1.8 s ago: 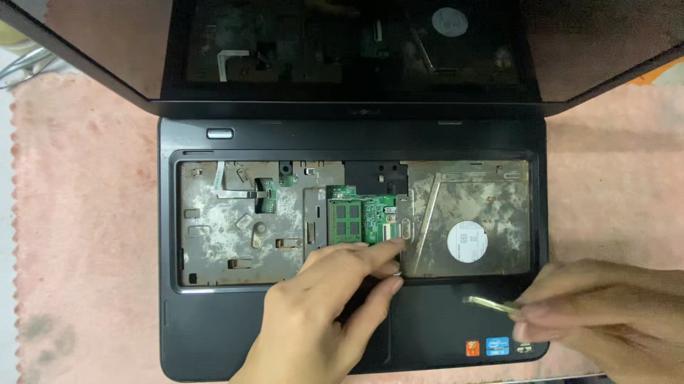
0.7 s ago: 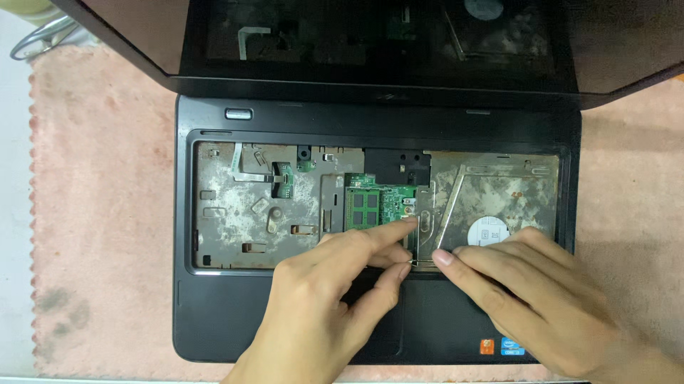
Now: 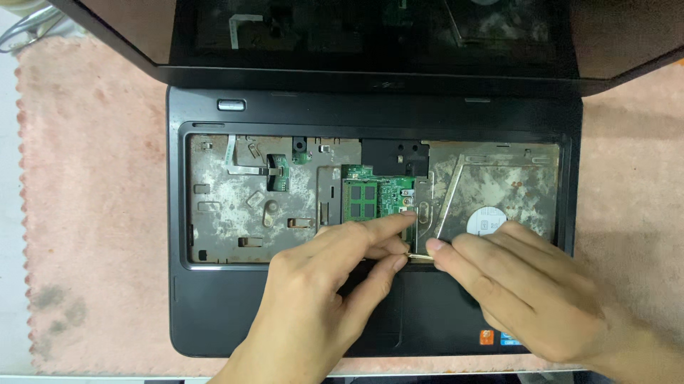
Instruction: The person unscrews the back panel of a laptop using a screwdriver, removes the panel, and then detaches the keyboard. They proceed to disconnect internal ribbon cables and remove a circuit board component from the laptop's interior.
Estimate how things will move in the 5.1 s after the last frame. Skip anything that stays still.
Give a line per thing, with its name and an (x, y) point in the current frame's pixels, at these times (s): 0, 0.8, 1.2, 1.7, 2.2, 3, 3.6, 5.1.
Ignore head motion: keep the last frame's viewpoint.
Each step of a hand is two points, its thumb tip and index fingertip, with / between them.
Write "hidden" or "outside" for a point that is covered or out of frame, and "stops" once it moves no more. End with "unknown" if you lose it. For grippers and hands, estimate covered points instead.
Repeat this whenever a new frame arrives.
left hand: (399, 257)/(414, 217) (396, 281)/(392, 272) (400, 275)/(394, 268) (393, 266)/(384, 272) (355, 245)/(381, 249) (364, 246)/(391, 238) (388, 247)/(384, 265) (393, 259)/(367, 285)
right hand: (471, 289)/(437, 248) (459, 272)/(431, 251) (475, 316)/(430, 253) (490, 275)/(432, 254) (465, 269)/(427, 253) (439, 268)/(427, 262) (453, 284)/(424, 250) (450, 261)/(426, 248)

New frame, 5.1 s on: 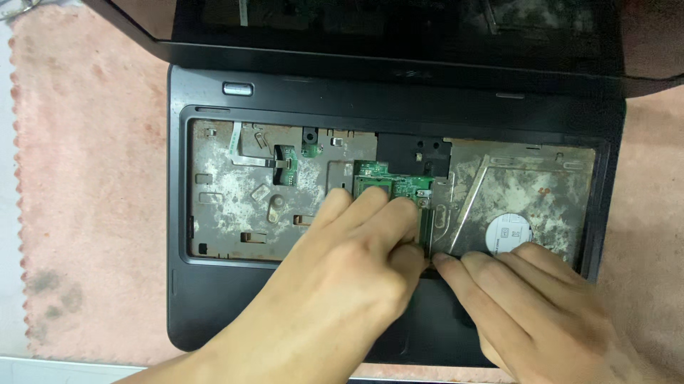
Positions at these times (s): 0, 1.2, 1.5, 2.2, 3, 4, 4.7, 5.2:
metal tweezers: (432, 265) (433, 264) (433, 263) (433, 266) (447, 226) (415, 235) (613, 250) (325, 170)
left hand: (410, 267)/(380, 292) (451, 333)/(423, 266) (450, 328)/(424, 267) (444, 332)/(423, 265) (461, 350)/(423, 267) (468, 358)/(421, 268) (138, 102)/outside (243, 161)/outside
right hand: (471, 272)/(445, 255) (445, 310)/(442, 263) (455, 297)/(445, 261) (464, 277)/(444, 264) (455, 244)/(436, 238) (443, 244)/(478, 252) (595, 275)/(562, 218) (353, 182)/(323, 157)

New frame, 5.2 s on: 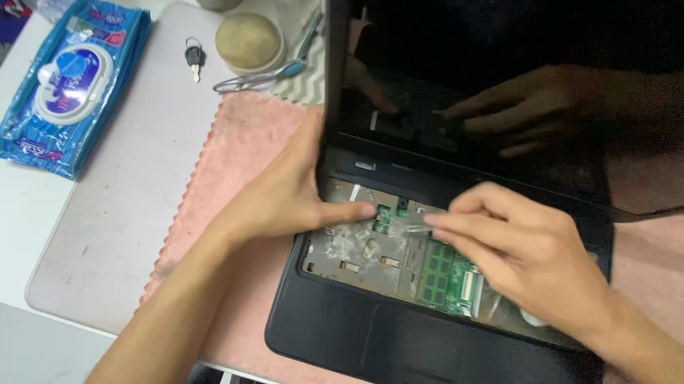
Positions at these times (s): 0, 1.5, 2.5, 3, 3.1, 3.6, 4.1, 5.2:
metal tweezers: (425, 227) (421, 172) outside outside outside hidden hidden outside
black laptop keyboard with ribbon cable: hidden hidden outside outside outside outside outside (473, 231)
right hand: (442, 238)/(428, 218) (422, 193)/(392, 196) outside outside outside outside (622, 371)/outside outside/(636, 235)

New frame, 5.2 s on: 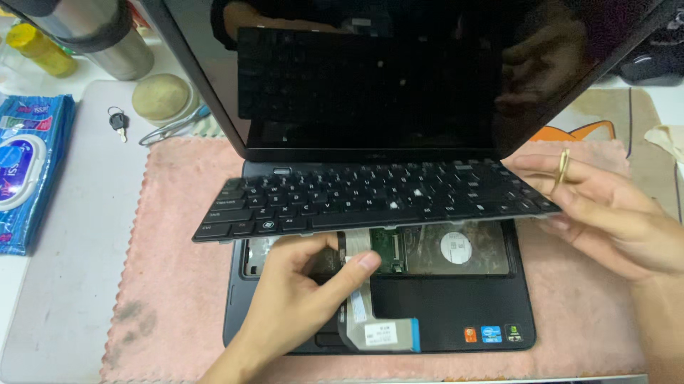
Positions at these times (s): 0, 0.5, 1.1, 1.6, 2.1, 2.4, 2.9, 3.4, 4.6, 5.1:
metal tweezers: (562, 173) (492, 212) (416, 254) (433, 248) (473, 221) (423, 214) (408, 211) (407, 213) (411, 210) (413, 213)
black laptop keyboard with ribbon cable: (376, 196) (376, 174) (377, 171) (376, 170) (371, 167) (371, 169) (362, 166) (360, 168) (351, 173) (363, 171)
left hand: (374, 256)/(327, 289) (367, 234)/(358, 218) (366, 234)/(344, 204) (372, 248)/(351, 193) (371, 247)/(362, 194) (371, 249)/(359, 208) (371, 245)/(361, 203) (373, 246)/(362, 194) (373, 241)/(360, 212) (383, 243)/(359, 217)
right hand: (554, 193)/(513, 164) (549, 213)/(543, 163) (425, 248)/(403, 247) (451, 233)/(408, 246) (462, 245)/(458, 233) (417, 219)/(405, 227) (402, 219)/(395, 219) (400, 217)/(394, 222) (401, 216)/(393, 220) (404, 216)/(399, 222)

